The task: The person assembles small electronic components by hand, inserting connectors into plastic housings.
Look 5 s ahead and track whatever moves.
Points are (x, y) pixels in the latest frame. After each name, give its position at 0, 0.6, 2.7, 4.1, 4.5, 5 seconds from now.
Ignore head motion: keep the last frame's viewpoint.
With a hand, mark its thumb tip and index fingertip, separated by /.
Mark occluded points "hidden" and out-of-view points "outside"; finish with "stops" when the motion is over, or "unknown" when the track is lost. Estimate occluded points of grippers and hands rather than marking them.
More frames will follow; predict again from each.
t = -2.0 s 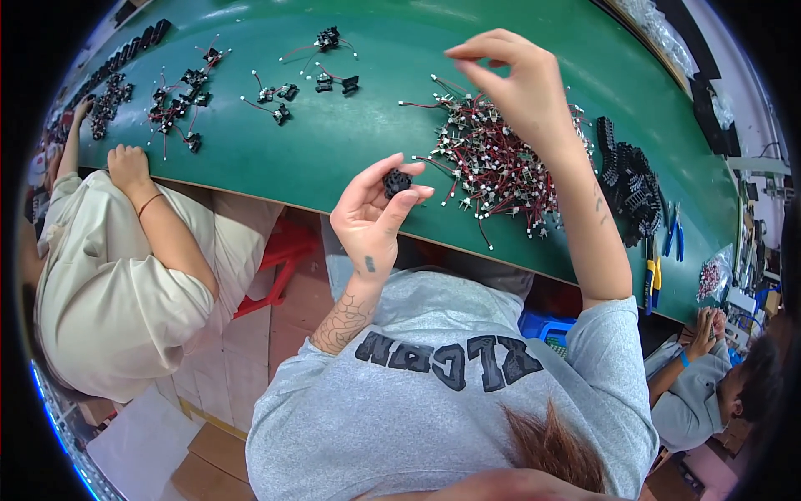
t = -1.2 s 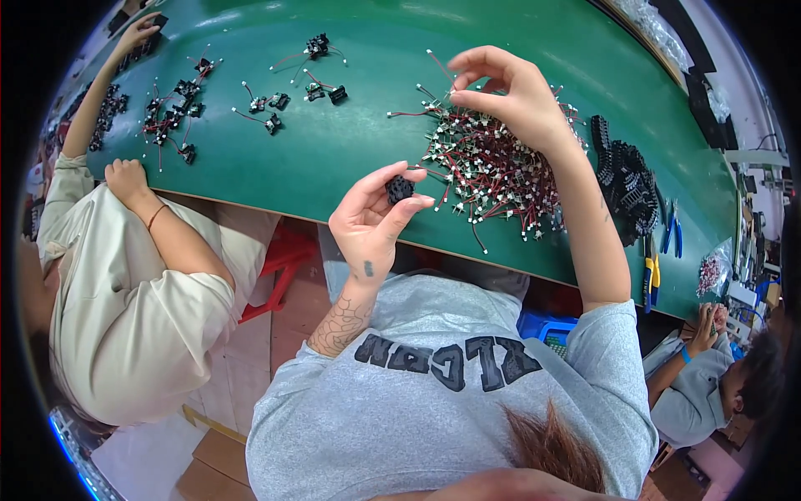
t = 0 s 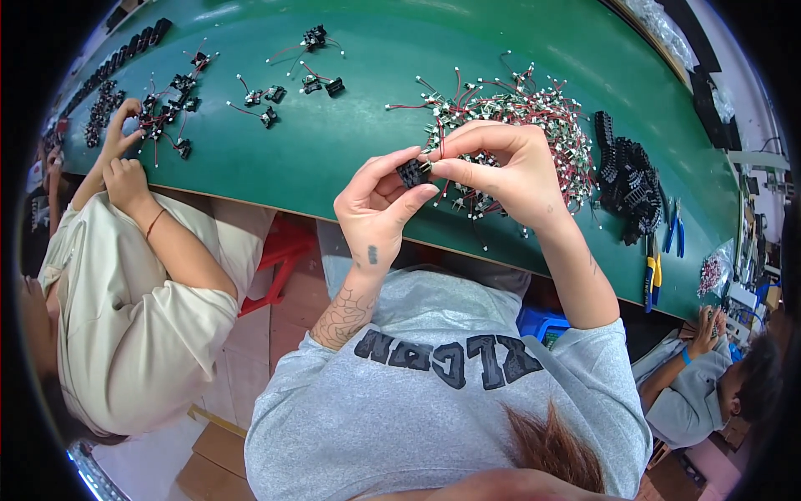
red wire with white connector: (441, 142) (417, 152) hidden hidden hidden hidden
red wire with white connector: hidden hidden hidden (471, 150) (461, 156) (462, 164)
right hand: (443, 176)/(439, 159) (442, 174)/(434, 163) (457, 86)/(438, 73) (447, 164)/(439, 151) (442, 171)/(436, 161) (442, 175)/(435, 165)

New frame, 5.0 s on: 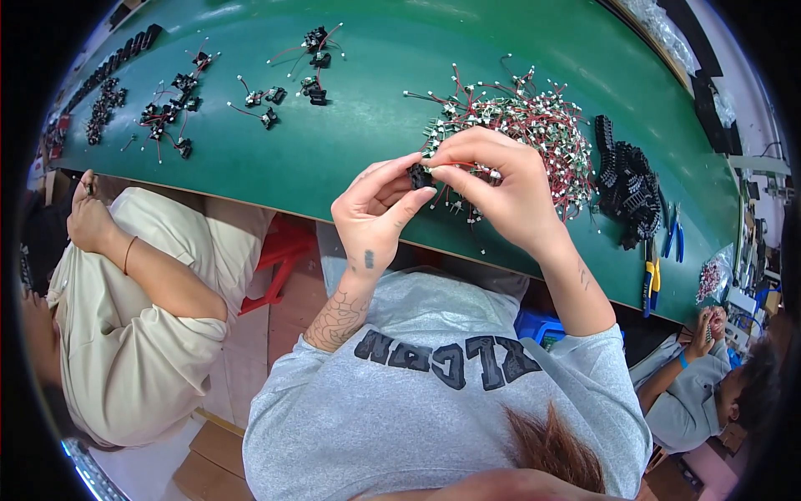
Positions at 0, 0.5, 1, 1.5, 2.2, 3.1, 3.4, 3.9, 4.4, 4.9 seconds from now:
short stack of black plastic housings: (421, 177) (423, 175) (419, 175) (420, 176) (419, 176) (419, 180) (384, 171) (316, 94) hidden hidden
long stack of black plastic housings: hidden hidden hidden hidden hidden hidden hidden hidden (670, 197) (566, 182)
red wire with white connector: (463, 168) (464, 138) (357, 73) stops
red wire with white connector: hidden hidden (458, 83) (485, 55) (484, 159) (458, 170) (414, 160) hidden hidden hidden
black plastic housing: hidden (428, 145) (327, 77) stops
left hand: (428, 197)/(416, 156) (429, 193)/(414, 152) (432, 196)/(416, 150) (433, 197)/(417, 150) (428, 197)/(413, 152) (426, 198)/(409, 161) (388, 182)/(387, 158) (333, 100)/(330, 76) (542, 160)/(550, 108) (552, 208)/(554, 153)
right hand: (443, 178)/(437, 168) (443, 151)/(433, 146) (477, 79)/(461, 68) (522, 67)/(510, 58) (456, 172)/(452, 161) (434, 184)/(433, 176) (439, 188)/(432, 166) (642, 182)/(656, 168) (660, 205)/(675, 178) (572, 200)/(581, 167)

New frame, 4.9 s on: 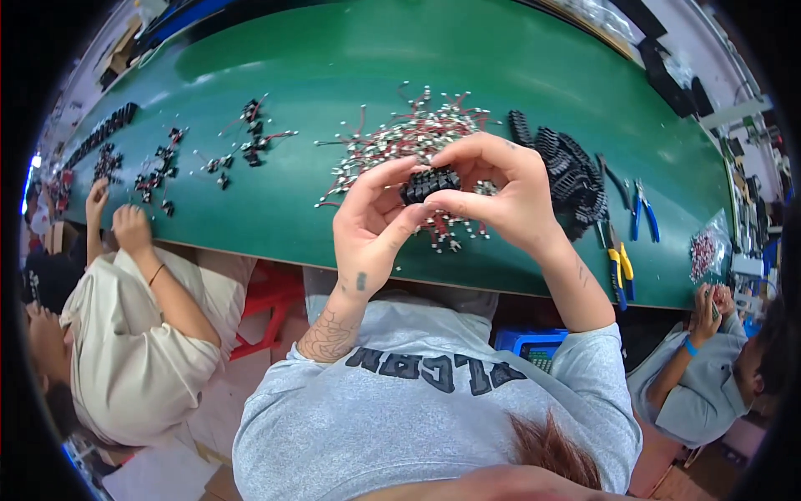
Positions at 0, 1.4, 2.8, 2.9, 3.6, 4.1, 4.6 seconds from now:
long stack of black plastic housings: (429, 185) (326, 194) (325, 197) (326, 197) (329, 198) (364, 209) (354, 209)
red wire with white connector: hidden (341, 156) (341, 154) (344, 157) (336, 171) (314, 106) (277, 149)
black plastic housing: hidden hidden hidden hidden hidden (303, 138) (270, 145)
left hand: (426, 214)/(417, 162) (318, 197)/(328, 171) (308, 194)/(325, 173) (309, 194)/(326, 173) (314, 193)/(325, 173) (353, 202)/(370, 184) (346, 205)/(366, 186)
right hand: (436, 200)/(435, 167) (356, 152)/(352, 145) (334, 177)/(332, 175) (336, 178)/(332, 175) (328, 181)/(333, 177) (308, 148)/(304, 147) (363, 149)/(362, 146)

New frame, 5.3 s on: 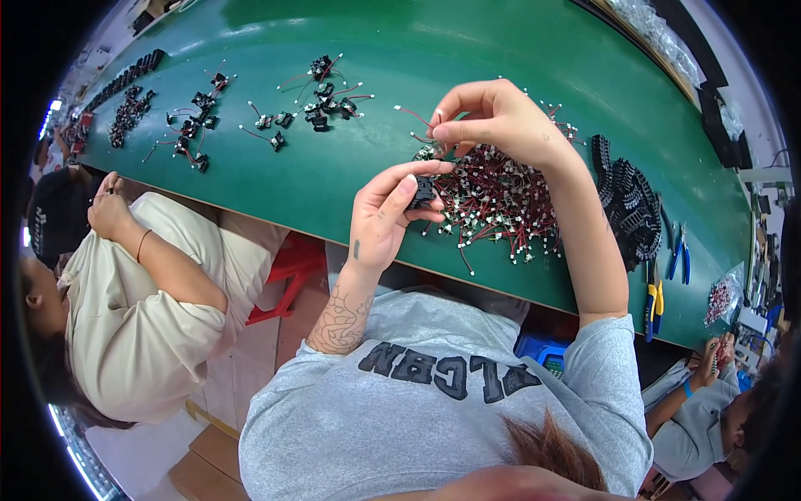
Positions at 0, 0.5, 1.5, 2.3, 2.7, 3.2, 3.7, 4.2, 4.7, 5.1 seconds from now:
long stack of black plastic housings: (422, 192) (416, 183) (418, 183) (402, 178) (400, 182) (394, 190) (391, 180) (378, 170) (391, 184) (383, 174)
red wire with white connector: (416, 116) (442, 132) (430, 154) (432, 137) (429, 150) (422, 151) (432, 113) (411, 89) (418, 137) (471, 105)
black plastic housing: hidden hidden hidden hidden hidden hidden (410, 149) (389, 121) stops
left hand: (409, 178)/(433, 159) (403, 173)/(423, 154) (407, 173)/(426, 155) (411, 186)/(401, 153) (419, 191)/(400, 159) (421, 195)/(402, 161) (408, 183)/(384, 146) (377, 173)/(373, 144) (389, 171)/(396, 150) (412, 161)/(411, 147)
right hand: (442, 135)/(437, 130) (450, 150)/(439, 142) (443, 169)/(432, 160) (429, 169)/(433, 166) (432, 172)/(431, 168) (424, 176)/(420, 172) (416, 142)/(415, 142) (402, 85)/(397, 49) (433, 114)/(409, 93) (470, 89)/(446, 54)

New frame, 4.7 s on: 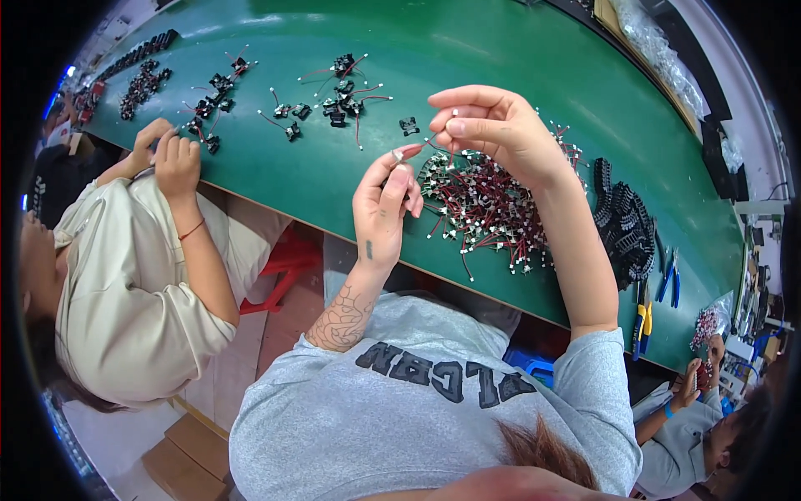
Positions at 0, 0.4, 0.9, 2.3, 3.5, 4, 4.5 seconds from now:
long stack of black plastic housings: (403, 185) (395, 175) hidden (470, 146) (409, 156) (405, 168) (412, 174)
red wire with white connector: (436, 144) (490, 119) hidden (546, 74) (465, 119) (458, 130) (466, 144)
left hand: (402, 173)/(411, 153) (425, 165)/(425, 152) (431, 162)/(440, 154) (483, 142)/(489, 101) (431, 176)/(410, 132) (426, 186)/(406, 142) (436, 188)/(412, 141)
right hand: (453, 123)/(431, 100) (492, 105)/(472, 68) (475, 164)/(450, 100) (534, 116)/(529, 106) (447, 155)/(447, 148) (447, 166)/(446, 154) (455, 167)/(458, 157)

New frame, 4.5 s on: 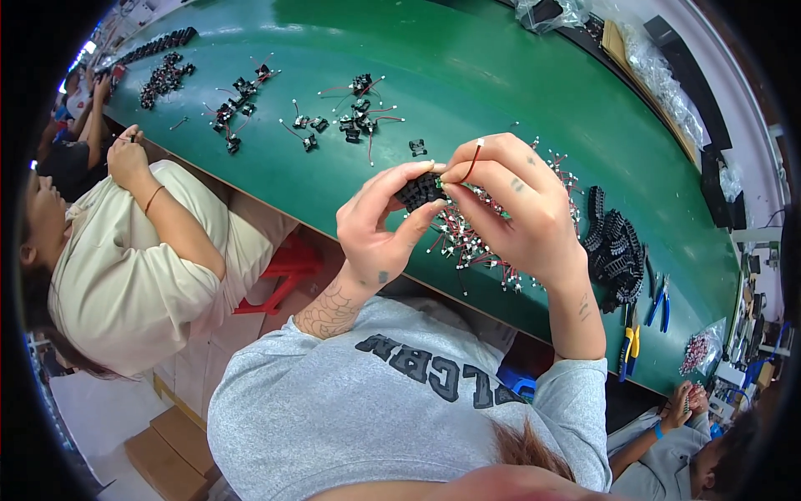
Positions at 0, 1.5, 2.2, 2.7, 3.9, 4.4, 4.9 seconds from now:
long stack of black plastic housings: (421, 190) (386, 207) (384, 195) (365, 194) (382, 206) (384, 207) hidden
red wire with white connector: (469, 167) (429, 168) (428, 156) (405, 75) stops
red wire with white connector: hidden hidden hidden (425, 174) (418, 180) (415, 183) (405, 186)
black plastic housing: hidden (407, 186) (409, 177) (405, 91) stops
black plastic housing: hidden hidden hidden (390, 172) (410, 182) (410, 182) (402, 186)
left hand: (440, 205)/(422, 161) (395, 201)/(394, 174) (385, 195)/(393, 175) (384, 179)/(391, 156) (411, 197)/(413, 168) (409, 198)/(413, 167) (403, 202)/(408, 172)
right hand: (459, 186)/(462, 177) (419, 191)/(417, 186) (413, 187)/(411, 174) (431, 181)/(436, 167) (431, 181)/(423, 176) (429, 186)/(428, 178) (415, 192)/(415, 188)

